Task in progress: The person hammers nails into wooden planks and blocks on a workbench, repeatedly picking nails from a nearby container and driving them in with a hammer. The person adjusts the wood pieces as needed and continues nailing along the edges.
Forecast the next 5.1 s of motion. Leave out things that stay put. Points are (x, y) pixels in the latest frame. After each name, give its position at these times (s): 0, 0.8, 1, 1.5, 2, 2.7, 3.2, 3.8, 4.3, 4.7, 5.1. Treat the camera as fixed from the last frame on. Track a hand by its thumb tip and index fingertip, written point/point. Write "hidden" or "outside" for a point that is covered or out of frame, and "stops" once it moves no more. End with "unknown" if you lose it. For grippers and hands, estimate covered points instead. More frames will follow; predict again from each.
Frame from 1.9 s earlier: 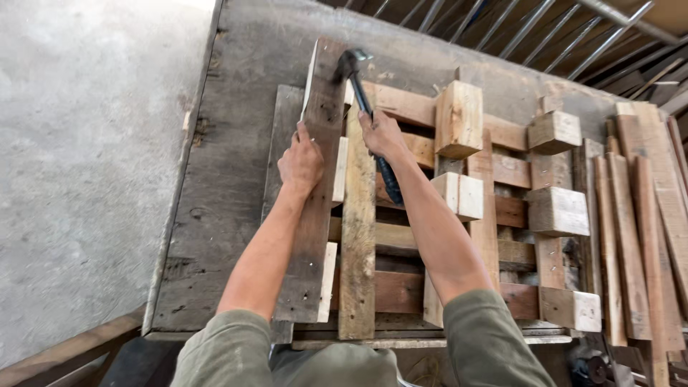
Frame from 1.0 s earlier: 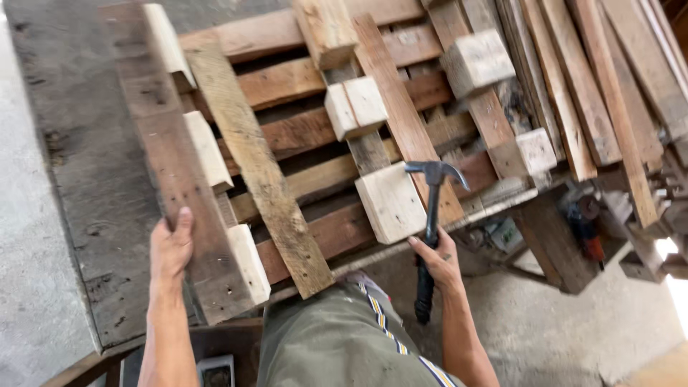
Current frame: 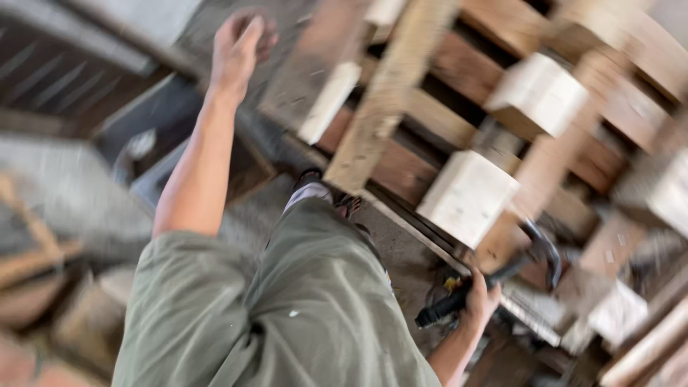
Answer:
black-handled claw hammer: (497, 277) (528, 264) (517, 254) (525, 254) (518, 286) (539, 270) (538, 316) (546, 317) (598, 284) stops
weathered yellowish wooden plank: (392, 81) (392, 81) (392, 81) (392, 81) (392, 81) (392, 81) (392, 81) (392, 81) (442, 54) (452, 60) (533, 108)
small bunch of nails: hidden hidden hidden (203, 181) (160, 165) (211, 182) (220, 182) (310, 205) hidden hidden hidden
left hand: (255, 23)/(261, 21) (218, 189)/(202, 185) (222, 186)/(210, 184) (205, 179)/(202, 177) (153, 159)/(160, 158) (219, 178)/(211, 179) (226, 175)/(212, 174) (306, 188)/(312, 195) (399, 157)/(360, 127) (415, 153)/(374, 122) (494, 194)/(472, 160)
right hand: (475, 268)/(478, 270) (505, 242)/(502, 251) (501, 231)/(497, 241) (513, 228)/(510, 235) (507, 271)/(508, 275) (525, 247)/(526, 253) (522, 293)/(525, 303) (538, 305)/(540, 308) (611, 280)/(640, 272) (534, 265)/(538, 252) (544, 259)/(550, 244)

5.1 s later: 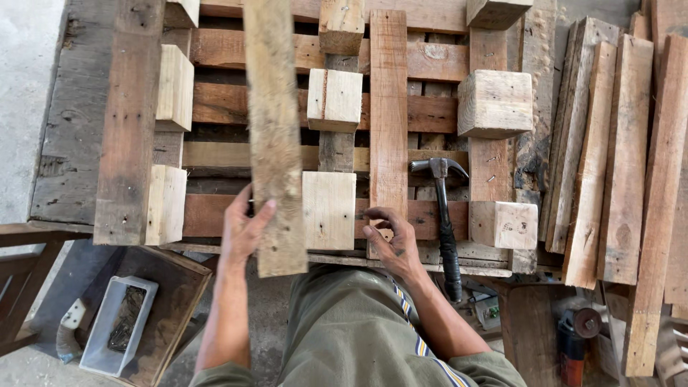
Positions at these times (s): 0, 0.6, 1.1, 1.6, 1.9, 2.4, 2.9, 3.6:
weathered yellowish wooden plank: (274, 118) (351, 136) (358, 133) (359, 113) (363, 111) (372, 94) (361, 81) (354, 75)
left hand: (274, 205)/(264, 182) (335, 181)/(321, 158) (337, 196)/(318, 171) (366, 239)/(322, 216) (363, 232)/(332, 210) (368, 232)/(337, 208) (373, 232)/(342, 209) (366, 220)/(336, 199)
right hand: (364, 228)/(368, 211) (344, 243)/(363, 207) (359, 251)/(368, 211) (346, 147)/(362, 109) (348, 135)/(365, 98) (371, 91)/(378, 72) outside outside

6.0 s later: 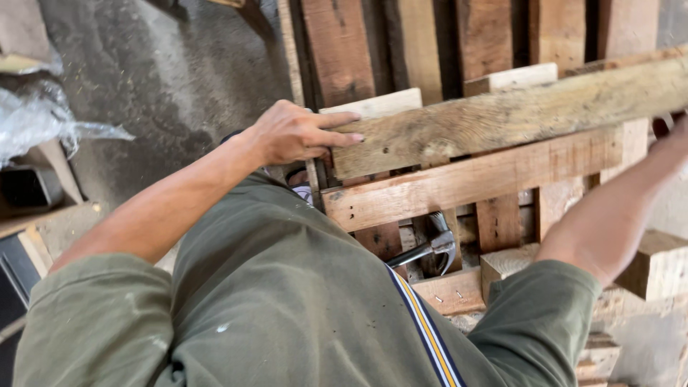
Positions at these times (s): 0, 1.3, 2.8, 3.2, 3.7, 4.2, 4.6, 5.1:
weathered yellowish wooden plank: (516, 116) (513, 100) (444, 132) (454, 137) (393, 142) (400, 149) (413, 147) (507, 133)
small bunch of nails: hidden hidden (250, 148) (277, 123) (364, 163) (357, 170) (362, 171) (352, 189)
left hand: (324, 148)/(360, 142) (335, 152)/(368, 133) (266, 135)/(268, 141) (292, 139)/(296, 138) (369, 179)/(373, 169) (365, 182)/(370, 174) (366, 185)/(371, 176) (359, 195)/(367, 188)
right hand: outside outside (382, 157)/(423, 150) (383, 163)/(427, 158) (382, 161)/(419, 157) (387, 164)/(414, 155) (382, 169)/(413, 167) (577, 135)/(578, 131)

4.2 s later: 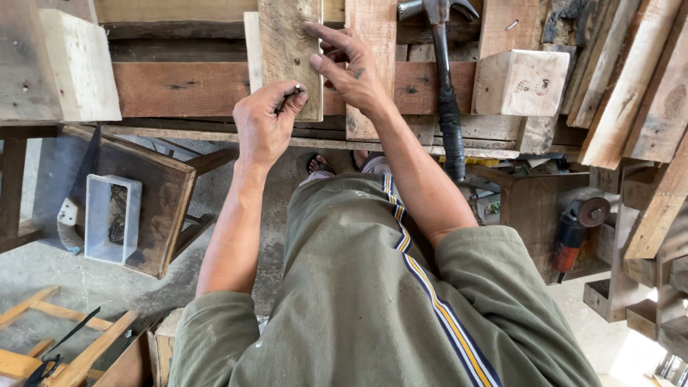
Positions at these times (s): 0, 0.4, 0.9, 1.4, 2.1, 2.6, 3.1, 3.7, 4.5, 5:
weathered yellowish wooden plank: (290, 43) (293, 30) outside outside outside outside outside outside outside outside
small bunch of nails: (290, 97) (294, 92) (312, 109) (308, 145) (321, 90) (313, 82) (306, 102) (302, 120) (297, 108) (282, 123)
left hand: (306, 93)/(299, 85) (310, 92)/(303, 84) (323, 104)/(316, 93) (314, 140)/(309, 130) (323, 90)/(323, 76) (320, 78)/(315, 71) (314, 91)/(305, 89) (309, 103)/(300, 105) (299, 95)/(289, 95) (283, 110)/(275, 107)
right hand: (312, 62)/(311, 28) (318, 70)/(327, 33) outside outside outside unknown

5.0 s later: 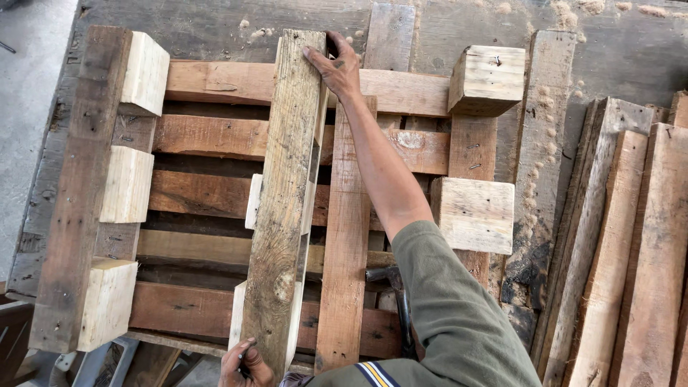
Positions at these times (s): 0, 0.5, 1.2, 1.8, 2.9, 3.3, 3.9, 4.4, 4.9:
black-handled claw hammer: (403, 316) (403, 316) (403, 316) (403, 316) (402, 284) (357, 97) (350, 110) (361, 96) (372, 100)
weathered yellowish wooden plank: (285, 188) (285, 191) (308, 193) stops
small bunch of nails: (244, 360) (245, 361) (305, 78) (315, 54) (321, 49) (325, 54) (322, 55) (304, 40) (318, 21)
left hand: (250, 345)/(242, 344) (249, 344)/(241, 343) (311, 70)/(309, 72) (320, 50)/(322, 50) (323, 47)/(325, 43) (325, 51)/(326, 47) (323, 53)/(323, 47) (316, 41)/(310, 25) (323, 26)/(330, 17)
right hand: (306, 51)/(329, 30) (306, 51)/(329, 28) (323, 45)/(341, 28) (374, 57)/(373, 53) (388, 288)/(405, 247) (348, 111)/(357, 80) (333, 95)/(347, 72) (350, 90)/(366, 75) (359, 87)/(370, 69)

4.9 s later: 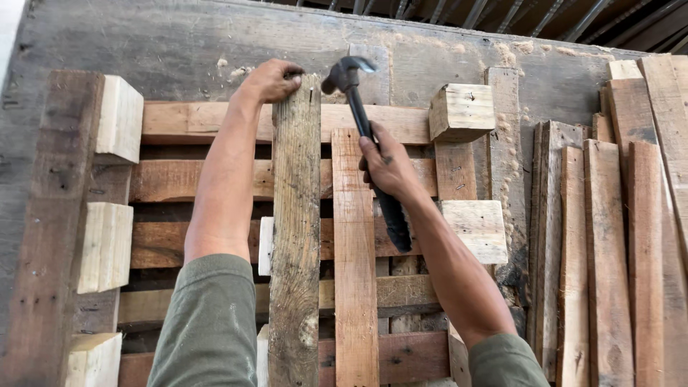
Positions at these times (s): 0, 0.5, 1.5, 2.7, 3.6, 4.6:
black-handled claw hammer: (371, 151) (360, 143) (368, 120) (360, 147) (397, 263) (406, 381)
small bunch of nails: (292, 74) (298, 72) (295, 76) (293, 68) (196, 306) outside
left hand: (299, 79)/(303, 70) (302, 77)/(308, 71) (295, 78)/(303, 76) (301, 80)/(295, 61) (193, 299)/(199, 288) outside
right hand: (362, 140)/(364, 123) (353, 142)/(361, 121) (368, 134)/(371, 101) (346, 142)/(357, 151) (394, 259)/(389, 267) outside

